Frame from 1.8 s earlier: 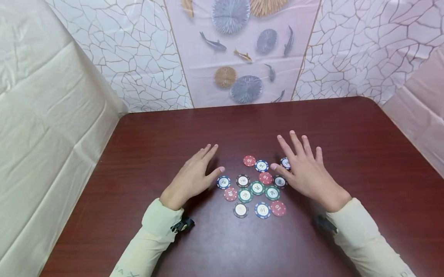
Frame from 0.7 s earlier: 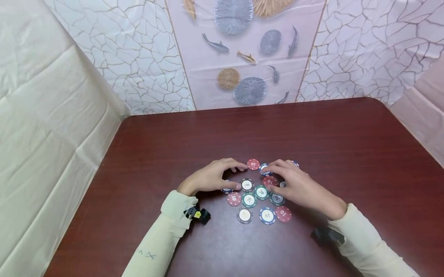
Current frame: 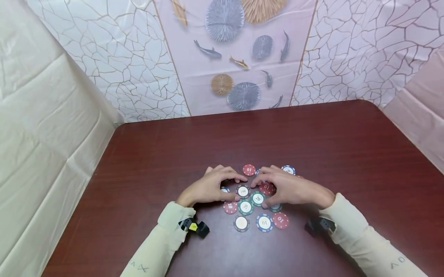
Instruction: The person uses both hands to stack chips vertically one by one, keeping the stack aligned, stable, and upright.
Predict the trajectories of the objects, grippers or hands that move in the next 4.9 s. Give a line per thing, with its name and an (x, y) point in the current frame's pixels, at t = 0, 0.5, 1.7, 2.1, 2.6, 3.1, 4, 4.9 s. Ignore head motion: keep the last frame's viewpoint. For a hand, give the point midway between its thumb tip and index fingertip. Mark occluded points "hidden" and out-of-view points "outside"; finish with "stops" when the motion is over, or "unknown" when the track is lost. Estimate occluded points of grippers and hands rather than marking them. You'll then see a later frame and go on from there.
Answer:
green poker chip: (257, 199) (257, 198) (254, 188) (250, 188) (245, 189) stops
right hand: (260, 196) (261, 199) (256, 189) (252, 188) (250, 190) (250, 192) (269, 169) (290, 172)

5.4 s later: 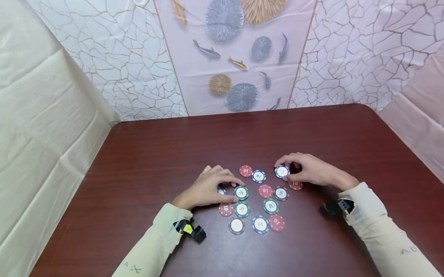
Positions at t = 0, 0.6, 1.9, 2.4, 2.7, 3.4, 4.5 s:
blue and white poker chip: (282, 172) (281, 169) (262, 175) (251, 184) (249, 187) (241, 190) (242, 191)
right hand: (283, 172) (283, 172) (264, 178) (253, 186) (252, 189) (245, 188) (263, 177)

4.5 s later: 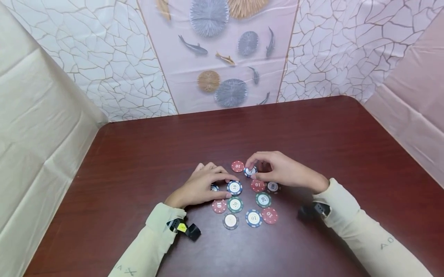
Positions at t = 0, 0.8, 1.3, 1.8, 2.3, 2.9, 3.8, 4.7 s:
red poker chip: (285, 176) (285, 176) (287, 177) (285, 177) (284, 177) (272, 178) (246, 182) (234, 186)
right hand: (254, 172) (290, 174) (288, 178) (287, 178) (287, 177) (275, 179) (249, 184) (238, 185)

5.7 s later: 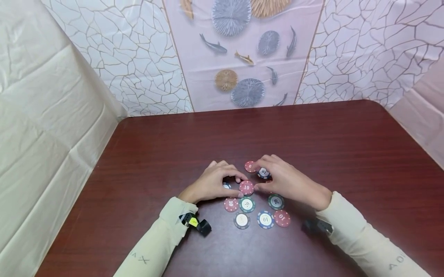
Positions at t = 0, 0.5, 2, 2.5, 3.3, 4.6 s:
blue and white poker chip: (264, 172) (264, 172) (264, 172) (262, 175) (254, 182) (246, 186)
right hand: (257, 179) (266, 172) (266, 173) (264, 177) (255, 184) (250, 185)

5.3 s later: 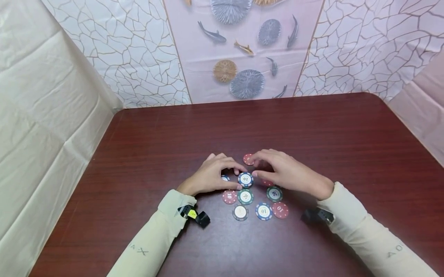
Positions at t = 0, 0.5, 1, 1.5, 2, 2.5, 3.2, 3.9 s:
red poker chip: (268, 182) (268, 182) (268, 182) (270, 180) (267, 177) (269, 176) (263, 171) (254, 171)
right hand: (255, 169) (270, 173) (271, 179) (272, 181) (270, 179) (273, 178) (266, 173) (256, 173)

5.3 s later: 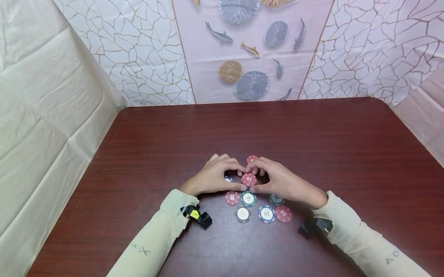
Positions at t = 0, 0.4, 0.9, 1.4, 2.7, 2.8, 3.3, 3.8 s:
red poker chip: (253, 160) (253, 160) (253, 160) (253, 161) (257, 164) (258, 163) (257, 167) (253, 175)
right hand: (252, 181) (256, 173) (260, 164) (257, 160) (259, 165) (258, 166) (258, 169) (254, 176)

